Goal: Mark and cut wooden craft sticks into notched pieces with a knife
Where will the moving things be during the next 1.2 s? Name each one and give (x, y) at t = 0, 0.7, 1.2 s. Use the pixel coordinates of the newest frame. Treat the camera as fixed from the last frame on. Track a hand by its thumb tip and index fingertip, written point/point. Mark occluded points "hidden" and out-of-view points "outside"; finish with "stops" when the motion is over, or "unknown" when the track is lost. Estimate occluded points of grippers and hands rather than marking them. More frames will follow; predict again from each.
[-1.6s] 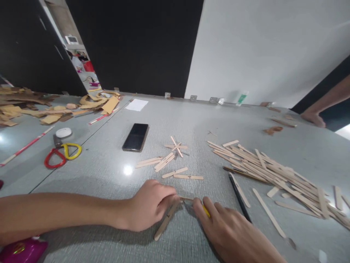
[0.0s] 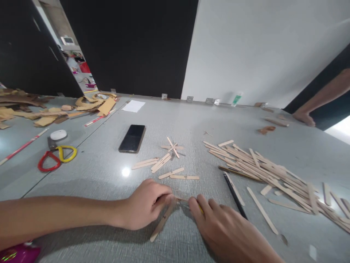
yellow and black utility knife: (200, 209) (185, 200) (261, 262)
right hand: (209, 213)/(197, 214) (209, 208)/(198, 212) (197, 218)/(191, 221)

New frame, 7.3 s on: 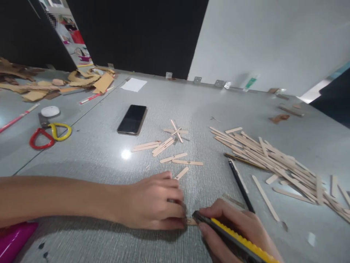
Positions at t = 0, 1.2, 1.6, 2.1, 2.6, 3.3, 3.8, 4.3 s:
yellow and black utility knife: (238, 240) (250, 236) (245, 233) (244, 233) (245, 232) (245, 232) (245, 237) (217, 254)
pen-marked wooden craft stick: (191, 221) (186, 210) (185, 210) (185, 210) (185, 210) (185, 209) (187, 211) hidden
left hand: (187, 227)/(179, 219) (181, 223)/(197, 206) (184, 229)/(198, 202) (183, 227)/(198, 202) (183, 225)/(198, 202) (183, 225)/(198, 201) (189, 223)/(199, 197) outside
right hand: (199, 221)/(201, 228) (197, 205)/(199, 219) (197, 206)/(198, 216) stops

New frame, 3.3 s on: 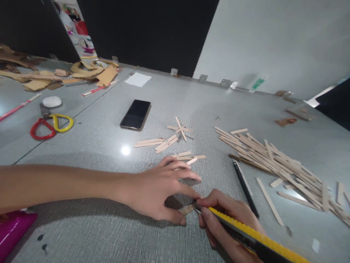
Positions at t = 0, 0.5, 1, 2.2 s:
yellow and black utility knife: (252, 237) (251, 241) (231, 261) (263, 225)
left hand: (186, 225)/(202, 202) (193, 224)/(203, 198) outside (283, 248)/(254, 241)

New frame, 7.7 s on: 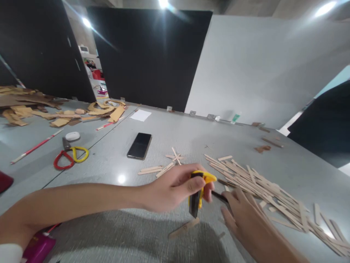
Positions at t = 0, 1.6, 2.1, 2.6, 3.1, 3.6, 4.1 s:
yellow and black utility knife: (198, 191) hidden hidden (256, 228) (232, 231) stops
black pen: (220, 197) (208, 210) stops
pen-marked wooden craft stick: (184, 229) (193, 196) (193, 198) (188, 211) (183, 212) stops
left hand: (208, 179)/(210, 193) (186, 199)/(184, 207) (189, 203)/(184, 212) (185, 217)/(175, 230) (185, 222)/(171, 230) (181, 217)/(168, 228) (181, 219)/(168, 227)

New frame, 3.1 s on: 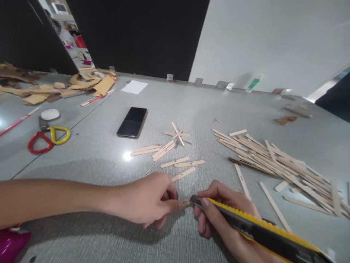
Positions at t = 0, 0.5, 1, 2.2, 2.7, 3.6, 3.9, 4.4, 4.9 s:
yellow and black utility knife: (260, 232) (253, 228) (255, 229) (247, 243) (233, 249) (260, 217) (261, 215) (269, 235) (266, 238)
pen-marked wooden craft stick: (186, 203) (186, 202) (185, 203) (184, 207) (184, 205) (184, 210) (185, 212) (186, 211) (185, 209)
left hand: (189, 211)/(170, 219) (184, 205)/(167, 218) (183, 207)/(167, 218) (183, 209)/(171, 222) (183, 209)/(172, 221) (183, 210)/(171, 223) (182, 214)/(170, 222) (185, 211)/(169, 223) (183, 210)/(169, 221)
right hand: (197, 194)/(200, 210) (195, 194)/(200, 210) (196, 194)/(199, 209) (191, 208)/(197, 218) (189, 205)/(200, 219) (191, 192)/(199, 212) (191, 193)/(199, 215) (193, 196)/(199, 216) (193, 195)/(199, 215)

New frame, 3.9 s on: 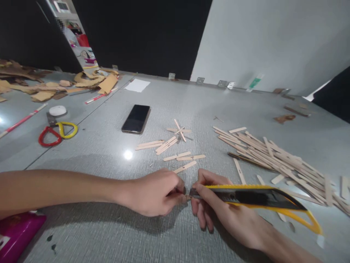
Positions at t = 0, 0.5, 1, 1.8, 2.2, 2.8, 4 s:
yellow and black utility knife: (257, 199) (264, 216) (261, 218) (257, 200) (257, 197) (264, 213) (255, 189)

